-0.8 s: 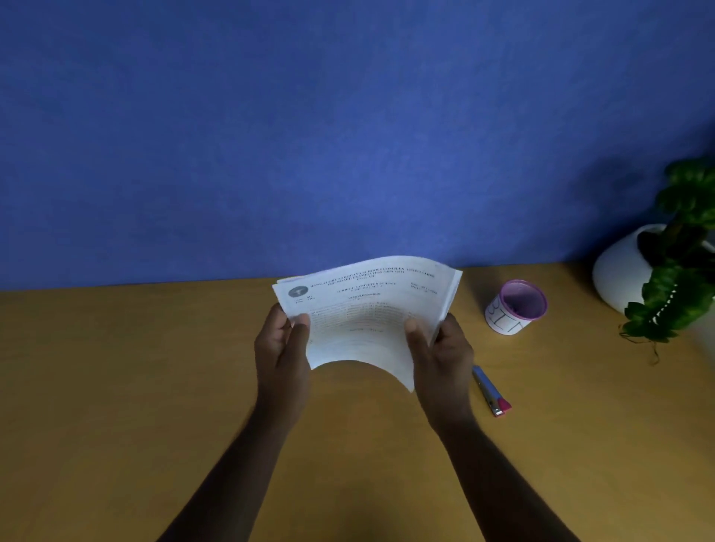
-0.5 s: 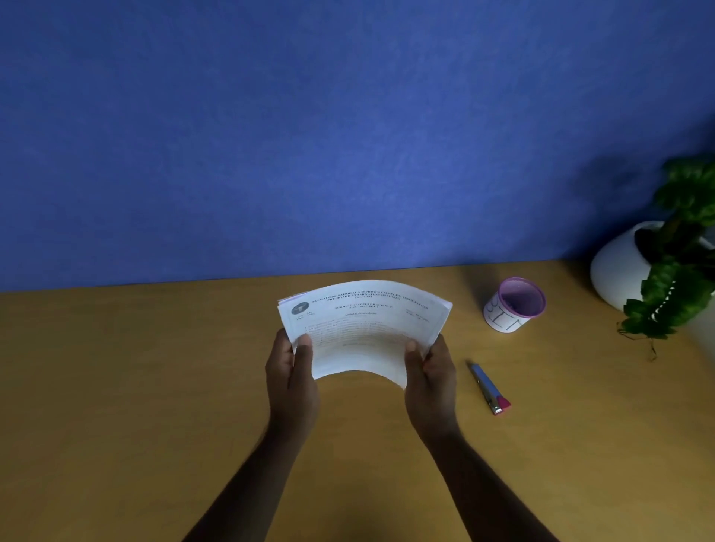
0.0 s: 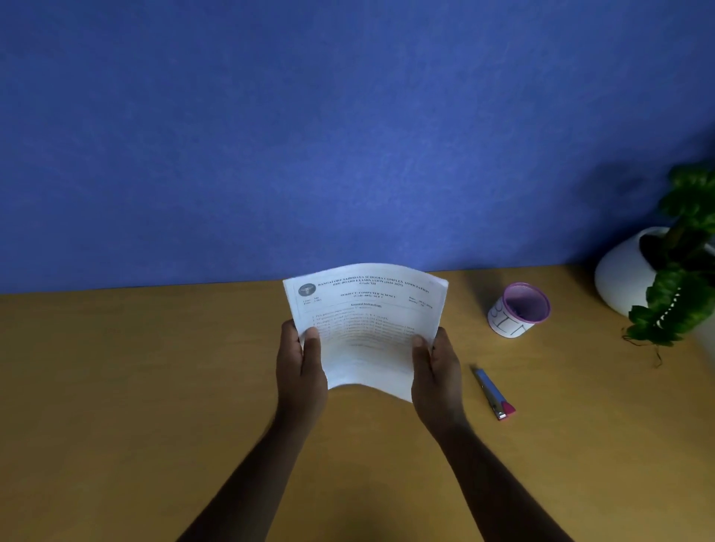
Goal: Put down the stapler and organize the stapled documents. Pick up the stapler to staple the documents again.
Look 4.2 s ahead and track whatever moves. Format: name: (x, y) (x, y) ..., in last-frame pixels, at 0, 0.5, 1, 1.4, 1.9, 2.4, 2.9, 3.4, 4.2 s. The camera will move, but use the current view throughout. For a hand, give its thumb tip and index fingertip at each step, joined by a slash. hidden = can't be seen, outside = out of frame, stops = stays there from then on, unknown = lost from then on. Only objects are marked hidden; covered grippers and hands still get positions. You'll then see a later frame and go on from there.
stack of printed white documents: (365, 332) (368, 366) (364, 392) (361, 400) (368, 418) (375, 424) (370, 431) (370, 437) (371, 439)
blue and pink stapler: (493, 393) (493, 393) (494, 391) (494, 389) (451, 323) (418, 303) (401, 309) (385, 324) (382, 325)
left hand: (310, 330)/(319, 326) (311, 329)/(322, 334) (313, 353)/(326, 359) (311, 362)/(326, 366) (328, 367)/(343, 375) (334, 367)/(348, 381) (340, 366)/(352, 379) (344, 372)/(357, 371) (344, 373)/(358, 375)
right hand: (416, 336)/(408, 331) (419, 342)/(407, 342) (477, 368)/(487, 364) (493, 388)/(496, 386) (446, 323)/(429, 318) (415, 300)/(404, 292) (396, 311)/(395, 301) (383, 324)/(382, 316) (378, 326)/(383, 326)

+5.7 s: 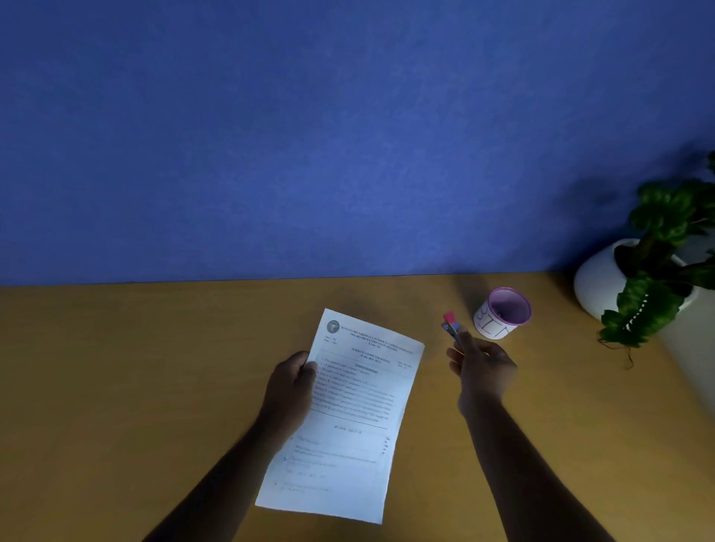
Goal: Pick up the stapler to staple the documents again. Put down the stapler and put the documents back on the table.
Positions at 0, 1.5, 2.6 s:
stack of printed white documents: (346, 416) (342, 372) (345, 351)
blue and pink stapler: (460, 336) (452, 377) (452, 377)
left hand: (310, 365)/(326, 372) (297, 336)/(307, 344) (290, 370)/(289, 373)
right hand: (461, 330)/(462, 341) (403, 357)/(383, 362) (392, 359)/(391, 354)

